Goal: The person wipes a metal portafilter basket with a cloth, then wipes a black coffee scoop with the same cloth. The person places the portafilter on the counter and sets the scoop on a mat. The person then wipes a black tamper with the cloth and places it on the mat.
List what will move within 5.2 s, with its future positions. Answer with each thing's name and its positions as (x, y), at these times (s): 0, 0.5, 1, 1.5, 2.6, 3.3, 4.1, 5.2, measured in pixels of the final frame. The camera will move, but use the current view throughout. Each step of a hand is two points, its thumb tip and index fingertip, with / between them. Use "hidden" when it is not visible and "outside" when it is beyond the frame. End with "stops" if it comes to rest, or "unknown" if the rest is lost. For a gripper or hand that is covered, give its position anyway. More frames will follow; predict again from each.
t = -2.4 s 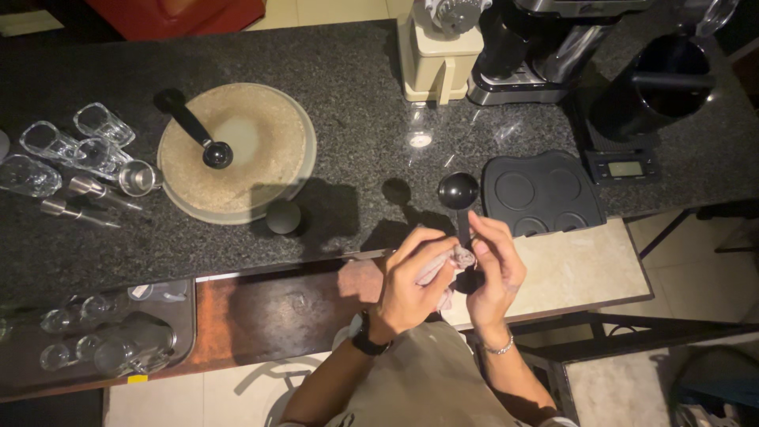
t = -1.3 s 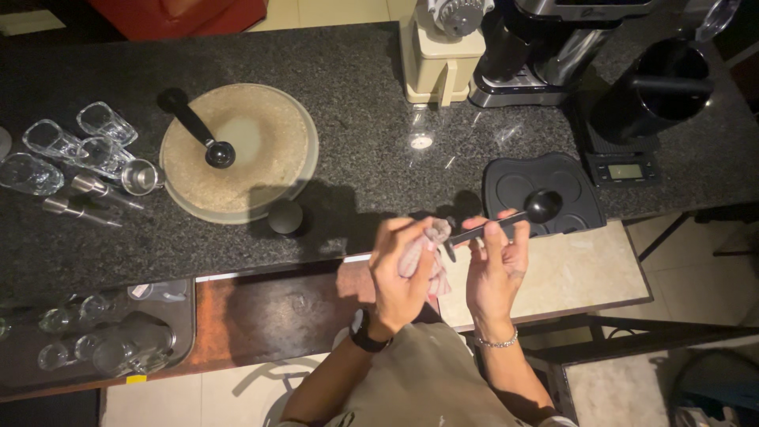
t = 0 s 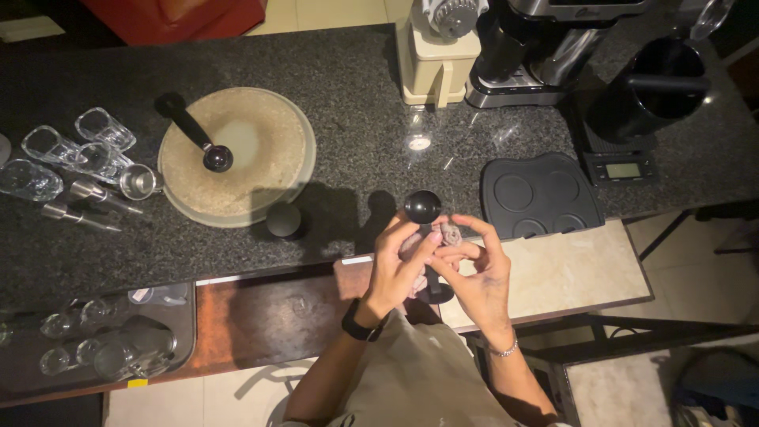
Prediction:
black coffee scoop with tamper end: (428, 243) (430, 251) (382, 225) (375, 210) (397, 208) (414, 196) (467, 245) (446, 286)
red-and-white striped cloth: (432, 249) (439, 252) (458, 233) (437, 243) (450, 256) (483, 246) (485, 284) (460, 329)
left hand: (437, 235)/(440, 219) (437, 239)/(439, 222) (373, 209)/(393, 221) (366, 197)/(388, 212) (386, 202)/(409, 210) (408, 184)/(420, 176) (465, 252)/(477, 215) (439, 299)/(448, 258)
right hand: (429, 259)/(455, 219) (450, 253)/(445, 214) (485, 229)/(496, 198) (432, 253)/(450, 226) (448, 255)/(461, 236) (485, 246)/(510, 216) (487, 250)/(488, 234) (460, 296)/(463, 282)

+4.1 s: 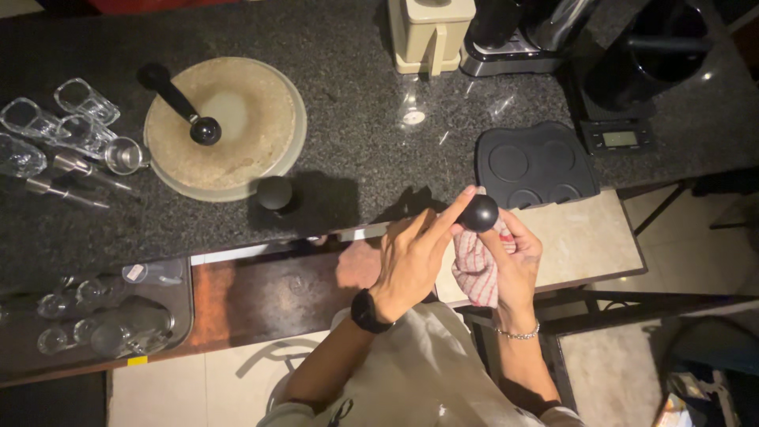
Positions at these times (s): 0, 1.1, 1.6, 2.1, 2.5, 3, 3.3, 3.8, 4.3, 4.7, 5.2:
black coffee scoop with tamper end: (460, 221) (445, 267) (442, 264) (448, 243) (437, 214) (375, 204) (379, 218) (435, 274) (507, 279) (544, 246) (559, 207)
red-and-white striped cloth: (479, 261) (456, 308) (461, 307) (487, 288) (493, 261) (418, 133) (402, 149) stops
left hand: (458, 228)/(470, 188) (432, 275)/(440, 234) (427, 268)/(439, 227) (433, 246)/(449, 206) (425, 215)/(435, 175) (361, 203)/(361, 174) (367, 222)/(371, 213) (431, 271)/(436, 254) (482, 276)/(492, 243) (566, 255)/(563, 220) (580, 219)/(573, 187)
right hand: (481, 226)/(482, 210) (453, 273)/(457, 259) (453, 269)/(452, 256) (461, 251)/(453, 240) (457, 236)/(445, 220) (418, 152)/(421, 119) (397, 173)/(429, 102) (447, 274)/(443, 249) (510, 273)/(506, 256) (536, 263)/(532, 248) (581, 221)/(594, 197)

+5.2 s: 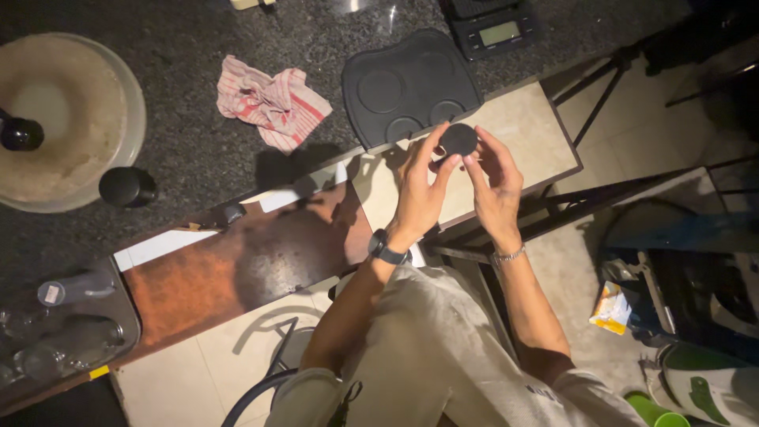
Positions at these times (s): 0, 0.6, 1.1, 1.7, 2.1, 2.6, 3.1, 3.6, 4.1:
black coffee scoop with tamper end: (455, 144) (448, 120) (441, 136) stops
left hand: (457, 159)/(444, 123) (450, 137)/(439, 108) (448, 133)/(443, 107) (447, 134)/(438, 102) (405, 172)/(376, 128) (153, 301)/(140, 291) outside outside outside
right hand: (466, 159)/(477, 129) (457, 138)/(466, 109) (461, 128)/(458, 106) (460, 127)/(456, 109) (443, 137)/(442, 109) (312, 212)/(311, 180) outside outside outside

